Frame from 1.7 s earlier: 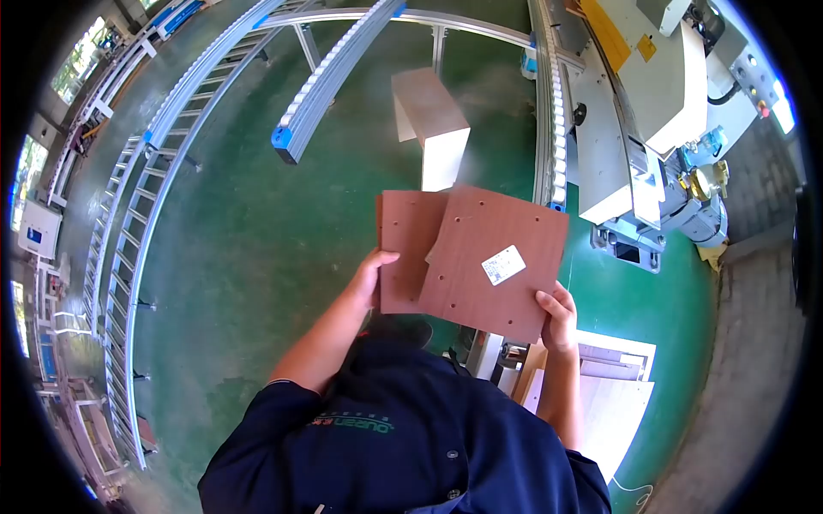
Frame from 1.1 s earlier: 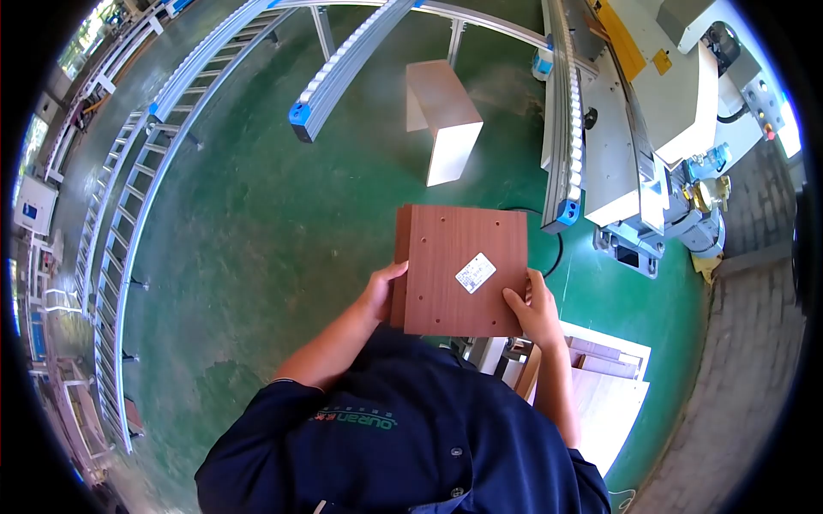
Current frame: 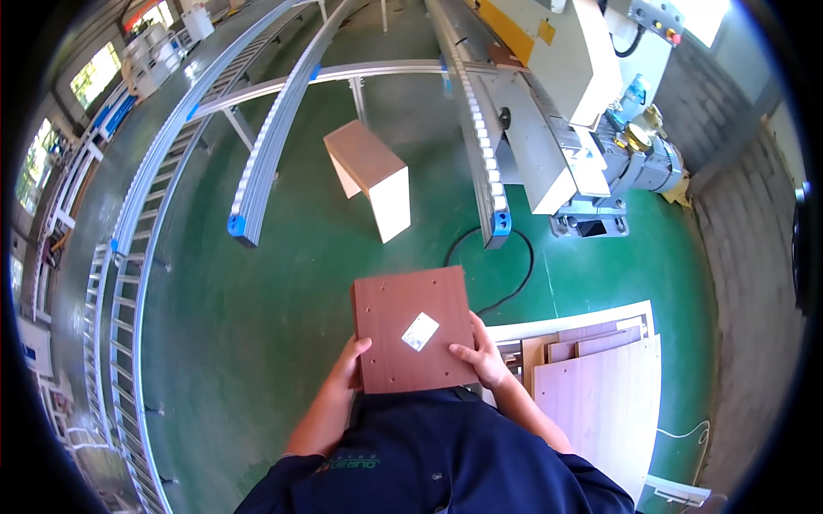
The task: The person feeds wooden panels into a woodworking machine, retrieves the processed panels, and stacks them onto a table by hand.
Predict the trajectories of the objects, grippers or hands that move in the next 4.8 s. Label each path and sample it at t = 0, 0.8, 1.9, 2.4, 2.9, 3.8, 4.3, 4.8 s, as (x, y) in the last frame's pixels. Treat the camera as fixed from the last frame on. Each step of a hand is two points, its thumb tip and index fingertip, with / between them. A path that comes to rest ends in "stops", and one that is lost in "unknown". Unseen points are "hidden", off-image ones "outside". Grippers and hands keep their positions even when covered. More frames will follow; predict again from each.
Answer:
stack of small brown panels: (410, 332) (283, 392) (303, 355) (381, 287) (407, 386) (568, 484) (618, 450) (615, 449)
small square brown panel: (414, 330) (297, 389) (319, 349) (387, 285) hidden hidden hidden hidden
small square brown panel: (504, 55) (504, 55) (579, 169) (430, 297) (407, 404) (590, 513) (642, 462) (636, 453)
left hand: (367, 341)/(381, 326) (280, 396)/(265, 385) (300, 355)/(282, 346) (350, 283)/(367, 272) (363, 354)/(387, 357) (587, 443)/(584, 448) (636, 410)/(630, 394) (629, 417)/(627, 399)
right hand: (453, 347)/(464, 310) (538, 205)/(534, 204) (584, 223)/(584, 213) (492, 344)/(492, 321) (426, 447)/(461, 420) outside/(579, 503) (621, 480)/(624, 472) (618, 475)/(625, 467)

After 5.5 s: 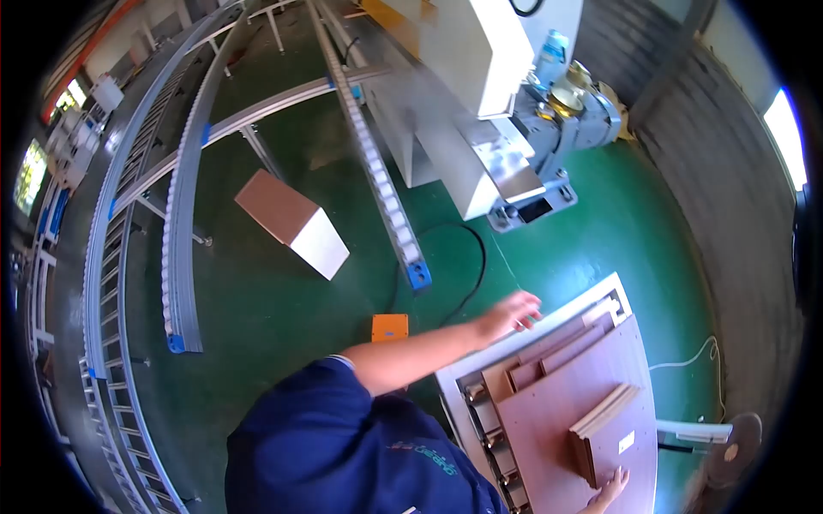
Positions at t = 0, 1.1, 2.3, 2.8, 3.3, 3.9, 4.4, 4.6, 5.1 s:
stack of small brown panels: (602, 434) (602, 434) (602, 434) (602, 434) (602, 434) (602, 434) (602, 434) (595, 453) (596, 462)
small square brown panel: hidden (333, 30) (333, 30) (333, 30) (490, 126) (696, 445) (655, 491) (651, 491) (636, 496)
left hand: (533, 306)/(538, 305) (421, 241)/(414, 224) (396, 124)/(396, 134) (403, 112)/(402, 130) (446, 132)/(451, 134) (598, 377)/(604, 367) (614, 436)/(620, 404) (627, 430)/(613, 408) (622, 434)/(615, 425)
right hand: (619, 468)/(626, 466) (618, 437)/(636, 436) (611, 451)/(627, 448) (604, 471)/(618, 470) (588, 482)/(601, 481) (620, 471)/(620, 459) (623, 473)/(629, 470) (623, 471)/(622, 468) (618, 484)/(615, 475)

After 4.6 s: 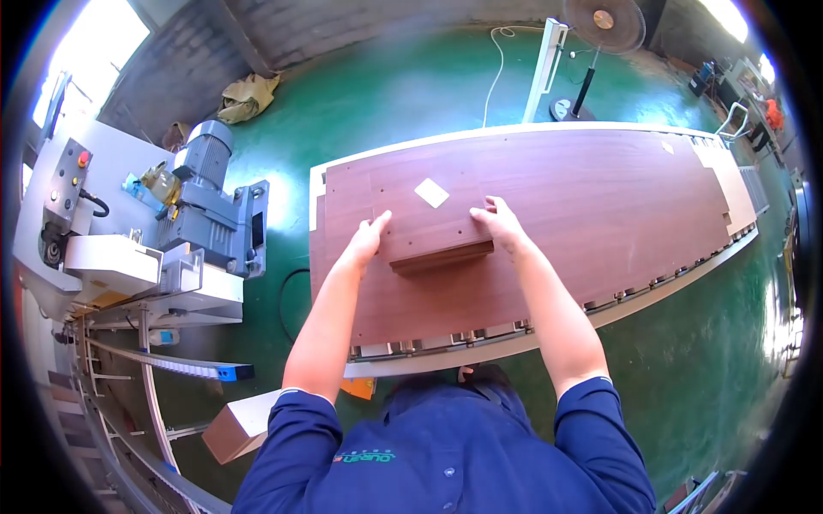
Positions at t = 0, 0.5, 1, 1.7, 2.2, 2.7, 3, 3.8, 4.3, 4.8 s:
stack of small brown panels: (438, 244) (453, 243) (625, 265) (727, 240) (759, 203) (746, 189) (751, 187) hidden hidden hidden
small square brown panel: (430, 208) (468, 215) (674, 251) (735, 228) (754, 202) (737, 190) (734, 190) hidden hidden hidden
left hand: (390, 214)/(377, 222) (408, 215)/(412, 214) (605, 232)/(598, 232) (714, 222)/(703, 218) (747, 199)/(739, 196) (736, 189)/(726, 187) (752, 204)/(744, 198) (627, 409)/(620, 414) (604, 439)/(609, 431) (408, 507)/(413, 499)
right hand: (473, 209)/(487, 201) (487, 218)/(497, 210) (664, 247)/(654, 239) (736, 239)/(728, 236) (762, 212)/(757, 208) (746, 195)/(740, 193) (744, 195)/(739, 192) (660, 325)/(654, 326) (522, 461)/(507, 459) (437, 415)/(433, 403)

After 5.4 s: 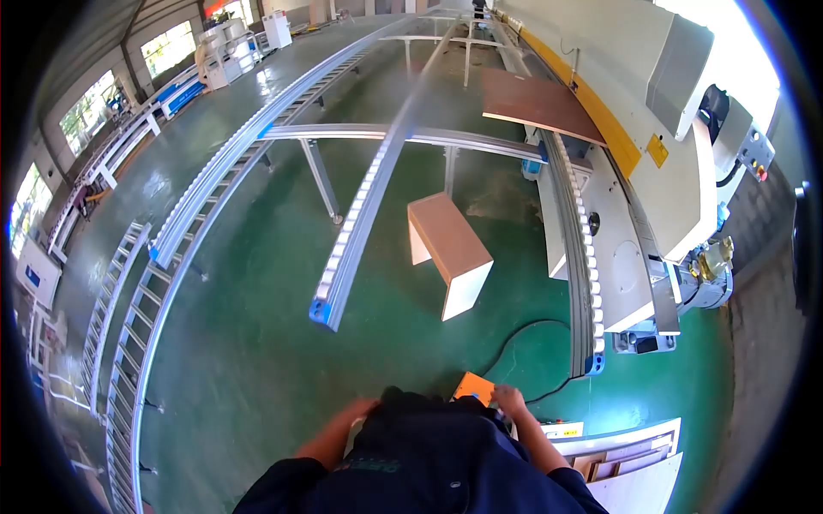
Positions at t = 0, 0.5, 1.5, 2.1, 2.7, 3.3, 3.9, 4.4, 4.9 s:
large wide brown panel: (540, 103) (540, 103) (541, 139) (556, 182) (557, 252) (580, 311) (587, 388) outside outside
left hand: (380, 399)/(376, 405) (425, 269)/(424, 278) (488, 176)/(490, 186) (489, 233)/(493, 242) (473, 313)/(473, 319) (531, 189)/(519, 184) (550, 232)/(534, 236) (580, 350)/(559, 344) (587, 439)/(566, 429)
right hand: (493, 399)/(491, 393) (523, 305)/(518, 303) (534, 223)/(527, 226) (531, 272)/(528, 271) (530, 369)/(525, 368) (527, 478)/(520, 467) outside outside outside

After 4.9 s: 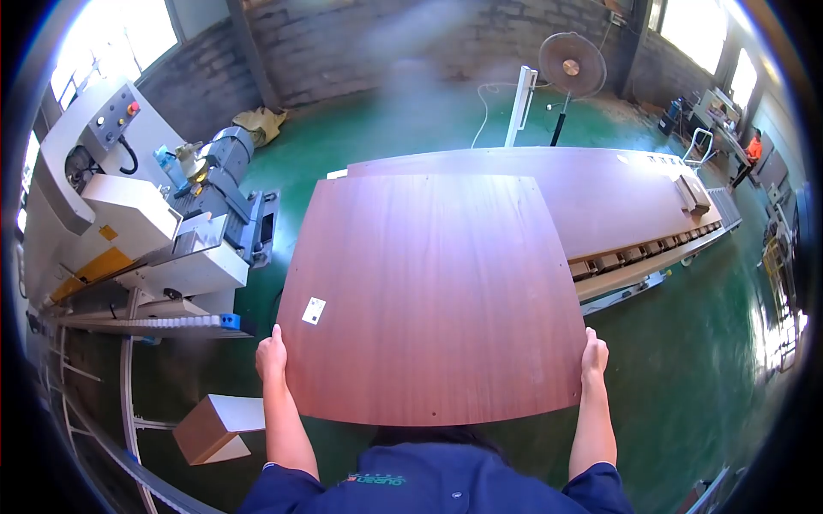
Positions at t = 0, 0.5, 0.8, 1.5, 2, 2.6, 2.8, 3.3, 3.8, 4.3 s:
large wide brown panel: (431, 296) (448, 228) (455, 220) (452, 224) (470, 226) (442, 230) stops
left hand: (273, 326)/(278, 342) (342, 268)/(323, 278) (356, 258)/(338, 270) (360, 258)/(341, 273) (362, 259)/(342, 276) (382, 329)/(355, 325) (378, 420)/(373, 426) (359, 467)/(367, 475) (333, 454)/(337, 457) (343, 449)/(347, 452)
right hand: (591, 328)/(582, 340) (573, 266)/(588, 262) (575, 251)/(587, 245) (577, 246)/(590, 241) (576, 246)/(591, 241) (518, 251)/(524, 233) (448, 270)/(449, 250) (389, 298)/(393, 281) (398, 272)/(407, 251) (400, 272)/(407, 253)

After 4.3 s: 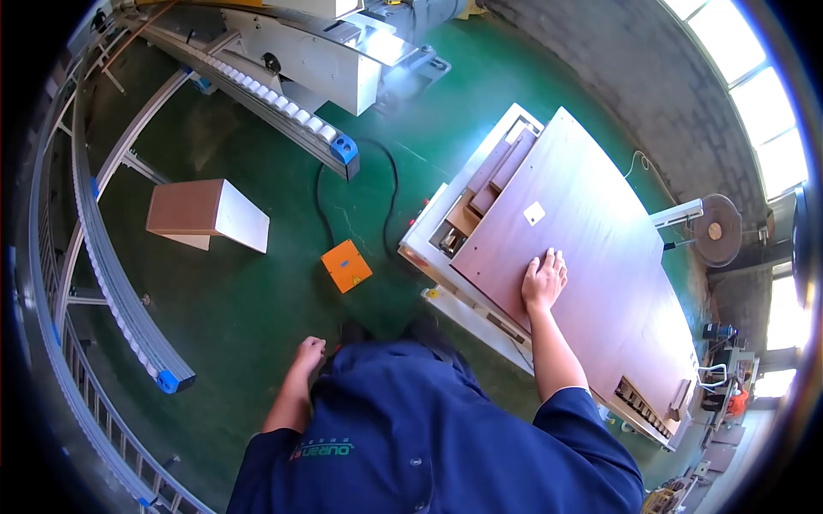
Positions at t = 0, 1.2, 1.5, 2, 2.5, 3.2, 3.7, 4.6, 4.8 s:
long narrow brown panel: (135, 36) (135, 36) (135, 36) (135, 36) (135, 36) (135, 36) (135, 36) (230, 98) (242, 105)
left hand: (323, 341)/(323, 345) (324, 333)/(322, 334) (324, 336)/(320, 338) (324, 357)/(323, 362) (321, 358)/(320, 360) (260, 311)/(266, 316) (153, 251)/(168, 257) (141, 178)/(152, 169) (158, 185)/(170, 176)
right hand: (537, 262)/(553, 252) (544, 266)/(560, 257) (546, 267)/(561, 256) (541, 264)/(555, 253) (540, 262)/(554, 252) (542, 263)/(554, 253) (540, 273)/(553, 261) (545, 306)/(559, 299) (537, 297)/(550, 287)

